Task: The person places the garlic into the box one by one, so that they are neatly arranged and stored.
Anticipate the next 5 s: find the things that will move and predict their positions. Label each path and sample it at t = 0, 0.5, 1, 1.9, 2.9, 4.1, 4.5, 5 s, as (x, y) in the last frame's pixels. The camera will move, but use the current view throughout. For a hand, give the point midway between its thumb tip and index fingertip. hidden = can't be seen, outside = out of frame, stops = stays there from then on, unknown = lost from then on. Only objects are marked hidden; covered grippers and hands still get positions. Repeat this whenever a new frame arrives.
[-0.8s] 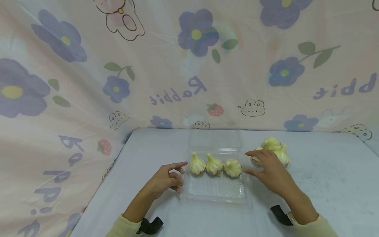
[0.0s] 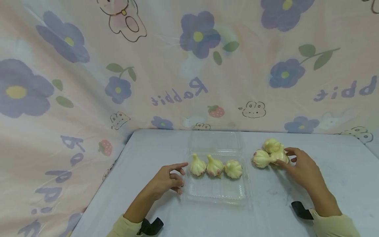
garlic bulb: (280, 157) (279, 158) (279, 158) (283, 160) (286, 157) (288, 146) (282, 147) (269, 149)
right hand: (283, 156) (282, 156) (282, 158) (284, 160) (292, 158) (294, 147) (287, 148) (274, 150)

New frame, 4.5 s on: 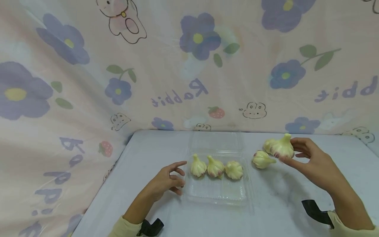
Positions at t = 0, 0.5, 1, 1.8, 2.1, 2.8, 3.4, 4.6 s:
garlic bulb: (283, 148) (269, 150) (255, 152) (236, 155) (231, 158) (220, 164) (213, 166) (197, 180)
right hand: (288, 149) (275, 151) (260, 153) (240, 156) (235, 158) (223, 164) (215, 168) (197, 182)

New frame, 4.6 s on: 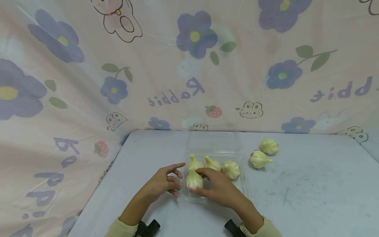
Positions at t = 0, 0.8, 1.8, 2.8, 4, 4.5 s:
garlic bulb: (258, 159) (258, 159) (258, 159) (258, 159) (270, 162) (271, 163)
right hand: (195, 182) (196, 185) (199, 186) (252, 161) (282, 158) (281, 164)

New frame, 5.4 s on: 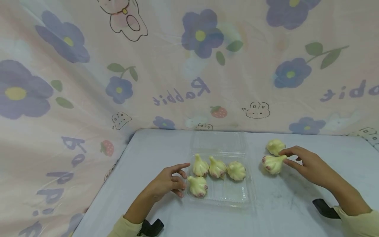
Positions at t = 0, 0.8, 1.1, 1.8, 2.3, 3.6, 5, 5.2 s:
garlic bulb: (272, 165) (267, 168) (268, 168) (268, 170) (269, 169) (272, 167) (264, 170) (261, 171)
right hand: (285, 159) (269, 167) (267, 170) (271, 171) (272, 173) (277, 171) (269, 173) (266, 175)

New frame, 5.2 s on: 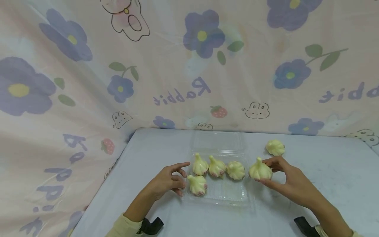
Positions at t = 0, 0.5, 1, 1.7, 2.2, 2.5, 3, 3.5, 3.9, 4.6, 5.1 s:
garlic bulb: (260, 170) (253, 171) (241, 173) (222, 176) (219, 180) (219, 182) (218, 185) stops
right hand: (265, 175) (258, 174) (244, 173) (223, 177) (220, 181) (220, 184) (219, 187) (223, 186) (224, 183) (277, 152) (278, 150)

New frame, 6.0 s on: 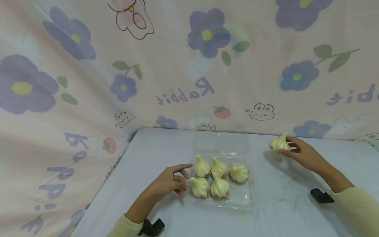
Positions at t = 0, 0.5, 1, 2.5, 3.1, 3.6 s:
garlic bulb: (280, 144) (281, 145) (282, 152) (269, 170) (258, 173) (251, 177)
right hand: (284, 144) (287, 145) (289, 151) (273, 169) (261, 173) (252, 176)

